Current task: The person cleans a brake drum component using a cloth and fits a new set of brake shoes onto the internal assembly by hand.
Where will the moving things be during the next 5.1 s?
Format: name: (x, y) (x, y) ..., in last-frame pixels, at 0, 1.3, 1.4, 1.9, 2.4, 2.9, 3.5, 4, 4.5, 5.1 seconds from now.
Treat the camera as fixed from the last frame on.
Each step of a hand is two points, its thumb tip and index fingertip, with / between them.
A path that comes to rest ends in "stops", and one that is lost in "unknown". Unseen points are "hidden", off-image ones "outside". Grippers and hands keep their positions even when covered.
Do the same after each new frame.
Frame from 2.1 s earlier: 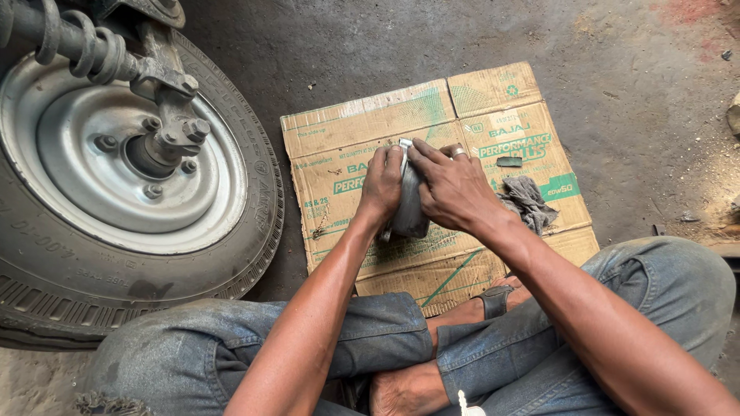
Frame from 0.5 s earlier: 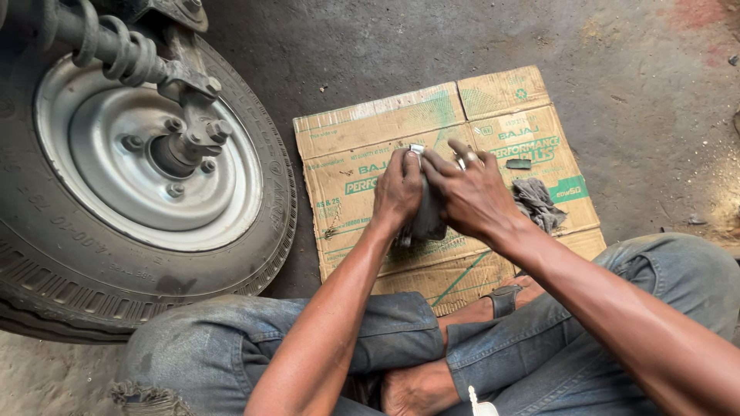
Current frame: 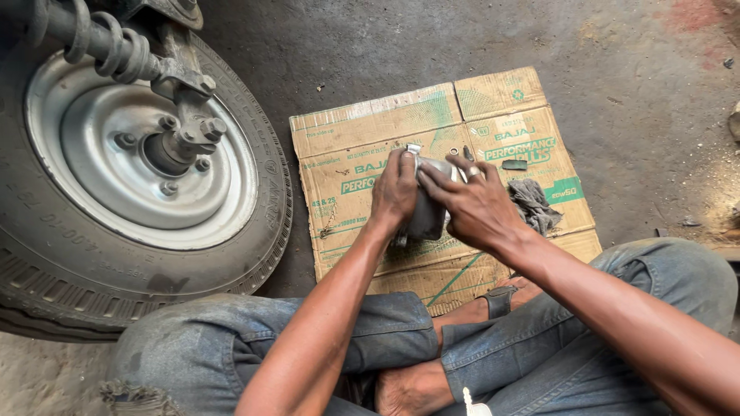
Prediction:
left hand: (405, 152)/(408, 149) (402, 151)/(407, 155) (403, 152)/(408, 153) (406, 153)/(409, 156) (402, 153)/(407, 156) (404, 151)/(407, 156) (402, 152)/(406, 154) (394, 145)/(397, 147) (395, 149)/(399, 160) (403, 148)/(403, 166)
right hand: (453, 208)/(423, 168) (439, 205)/(422, 165) (438, 200)/(417, 165) (449, 185)/(421, 150) (436, 198)/(422, 162) (433, 182)/(422, 146) (445, 218)/(424, 174) (455, 209)/(420, 167) (460, 227)/(419, 180) (446, 224)/(412, 178)

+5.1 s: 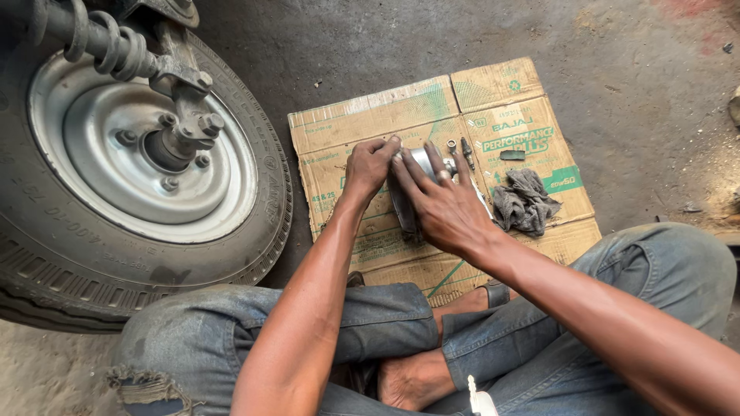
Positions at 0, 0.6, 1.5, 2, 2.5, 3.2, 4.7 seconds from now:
round metal brake assembly: (409, 192) (409, 179) (413, 155) (412, 152) (417, 152) (413, 155) (417, 149)
left hand: (394, 138)/(396, 156) (378, 141)/(379, 163) (415, 178)/(396, 113) (414, 173)/(387, 116) (421, 171)/(389, 117) (431, 171)/(391, 121) (420, 177)/(393, 118)
right hand: (437, 212)/(403, 167) (438, 231)/(401, 186) (434, 165)/(432, 147) (441, 169)/(419, 156) (438, 167)/(413, 161) (435, 165)/(419, 161) (453, 158)/(430, 150)

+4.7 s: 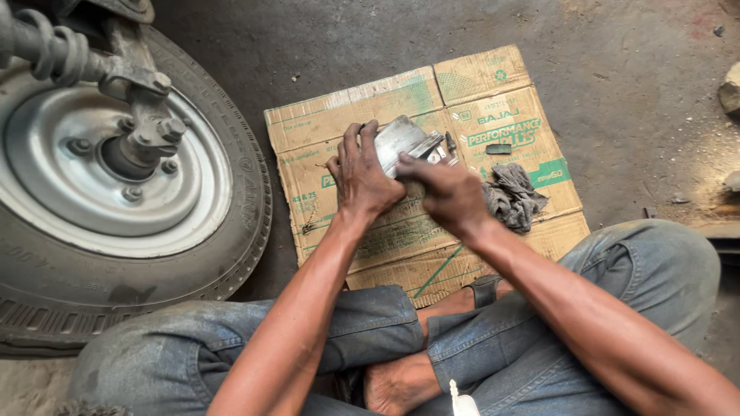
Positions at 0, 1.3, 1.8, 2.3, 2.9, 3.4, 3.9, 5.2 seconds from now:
left hand: (401, 181)/(370, 122) (408, 175)/(371, 120) (401, 182)/(374, 120) (399, 185)/(373, 120) (402, 186)/(374, 126) (399, 184)/(375, 125) (394, 186)/(372, 125) (415, 192)/(384, 134)
right hand: (432, 162)/(408, 155) (416, 167)/(397, 162) (425, 159)/(407, 151) (436, 146)/(421, 137) (426, 164)/(414, 156) (436, 156)/(421, 149) (439, 153)/(426, 145) (456, 140)/(449, 145)

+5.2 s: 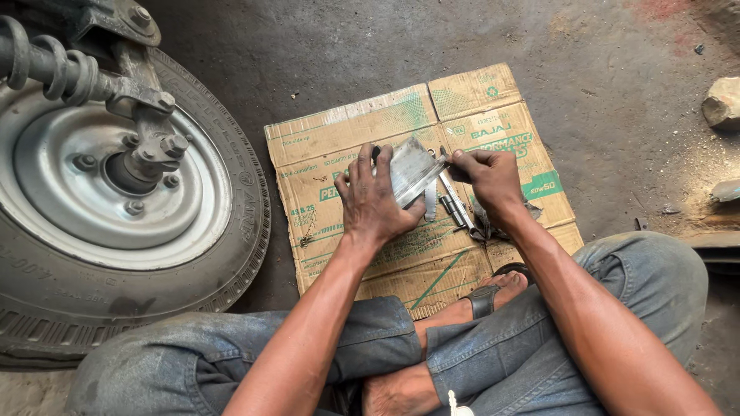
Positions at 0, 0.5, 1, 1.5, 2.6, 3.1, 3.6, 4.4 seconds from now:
small dark sandpaper piece: (458, 173) (452, 173) (447, 171) (448, 169) (442, 169) (435, 177) (436, 171) (441, 161)
left hand: (415, 206)/(385, 149) (423, 209)/(390, 155) stops
right hand: (456, 154)/(449, 159) (445, 172)/(447, 170) (443, 174)/(448, 174) (444, 176)/(451, 175) (439, 174)/(442, 174) stops

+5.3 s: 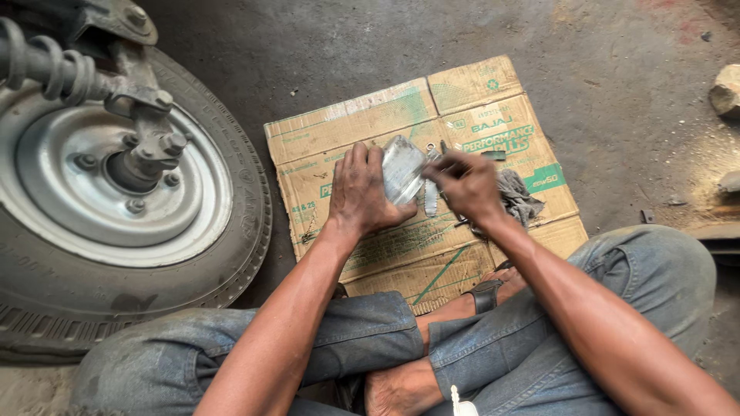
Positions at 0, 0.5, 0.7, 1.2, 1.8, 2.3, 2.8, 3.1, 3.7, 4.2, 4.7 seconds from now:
small dark sandpaper piece: (428, 168) (436, 159) (432, 166) (437, 162) (428, 176) (460, 134) (437, 163) (426, 178) (426, 171) (438, 168) (434, 174)
left hand: (411, 202)/(380, 157) (412, 205)/(381, 159) (412, 205)/(381, 158) (411, 205)/(381, 160) (415, 208)/(384, 162) (420, 214)/(386, 162) (414, 211)/(384, 163) (417, 213)/(385, 164) (419, 211)/(386, 154) (418, 215)/(390, 166) (419, 214)/(392, 170)
right hand: (427, 174)/(429, 174) (430, 169)/(434, 172) (427, 173)/(433, 174) (430, 174)/(435, 176) (431, 177)/(434, 177) (457, 142)/(464, 144) (434, 164)/(446, 180) (424, 171)/(430, 180) (417, 177)/(425, 183) (437, 172)/(442, 167) (434, 177)/(442, 180)

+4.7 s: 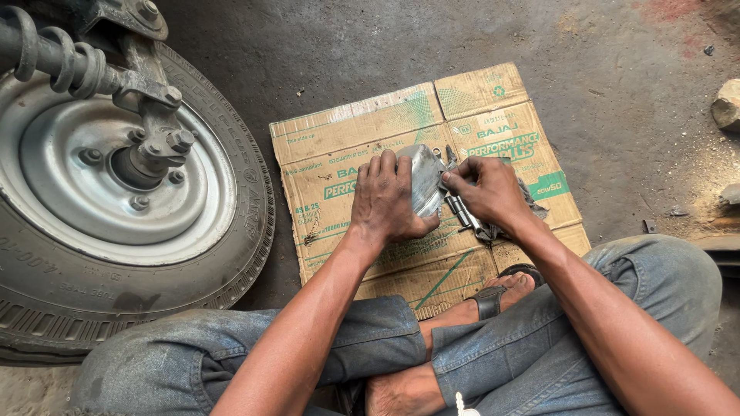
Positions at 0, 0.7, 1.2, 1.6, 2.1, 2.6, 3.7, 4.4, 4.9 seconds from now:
small dark sandpaper piece: (445, 176) (443, 186) (448, 181) (442, 192) (452, 183) (451, 186) (453, 167) (454, 180) (444, 192)
right hand: (445, 179)/(453, 182) (448, 181)/(454, 183) (447, 184)/(454, 186) (449, 185)/(452, 184) (450, 183)/(456, 185) (447, 187)/(447, 192) (455, 162)/(451, 164) (456, 181)/(442, 177) (448, 194)/(436, 186)

